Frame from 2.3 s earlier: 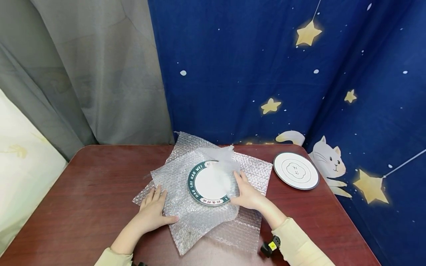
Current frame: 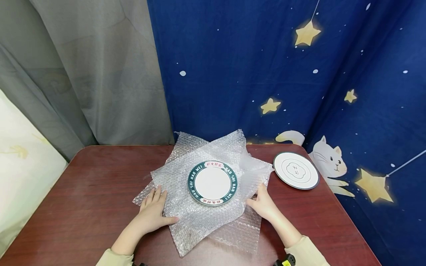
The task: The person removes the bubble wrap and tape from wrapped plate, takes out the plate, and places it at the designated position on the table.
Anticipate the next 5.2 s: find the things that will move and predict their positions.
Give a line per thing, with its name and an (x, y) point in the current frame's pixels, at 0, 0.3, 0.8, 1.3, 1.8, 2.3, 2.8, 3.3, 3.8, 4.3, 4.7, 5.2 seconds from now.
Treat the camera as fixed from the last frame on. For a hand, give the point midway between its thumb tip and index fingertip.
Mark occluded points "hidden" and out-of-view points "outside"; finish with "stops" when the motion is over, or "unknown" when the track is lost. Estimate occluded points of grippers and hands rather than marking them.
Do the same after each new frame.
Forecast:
right hand: (244, 193) (253, 185) (268, 174) (265, 171) (259, 180) (256, 184) (255, 185) (255, 185) (254, 184) (250, 181) (245, 178) (239, 177)

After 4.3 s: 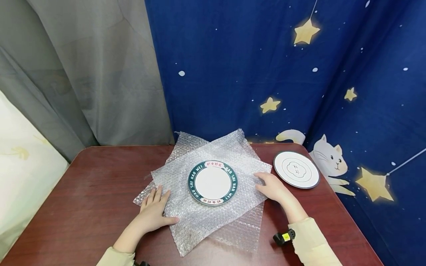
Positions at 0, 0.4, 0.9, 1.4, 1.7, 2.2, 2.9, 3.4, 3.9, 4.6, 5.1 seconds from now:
green-rimmed white plate with lettering: (212, 183) (212, 183) (212, 183) (212, 183) (212, 183) (213, 183) (213, 183) (215, 186) (218, 182) (223, 176) (226, 173)
right hand: (251, 180) (245, 178) (240, 177) (234, 179) (232, 180) (231, 182) (231, 183) (233, 187) (236, 185) (241, 181) (244, 179)

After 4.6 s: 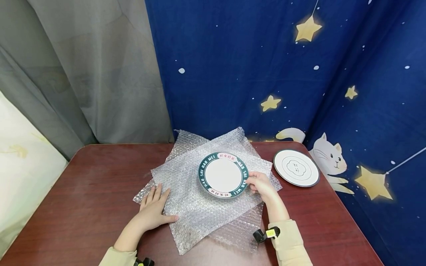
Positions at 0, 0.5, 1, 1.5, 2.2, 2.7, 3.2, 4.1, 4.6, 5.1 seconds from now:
green-rimmed white plate with lettering: (223, 175) (226, 172) (231, 169) (233, 167) (239, 165) (243, 163) (248, 161) (258, 158) (264, 157) (272, 157)
right hand: (242, 180) (244, 178) (249, 176) (252, 175) (257, 174) (261, 173) (265, 171) (276, 170) (281, 170) (288, 171)

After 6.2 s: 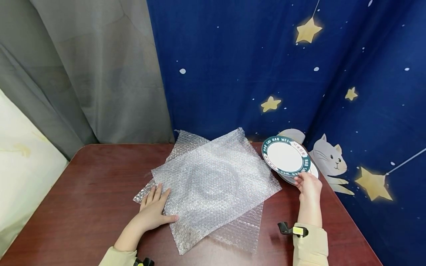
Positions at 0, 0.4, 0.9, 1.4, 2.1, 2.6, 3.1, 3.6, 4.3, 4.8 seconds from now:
green-rimmed white plate with lettering: (286, 157) (291, 157) (295, 160) (297, 163) (298, 165) stops
right hand: (298, 172) (302, 174) (305, 176) (307, 179) (307, 182) (308, 184) stops

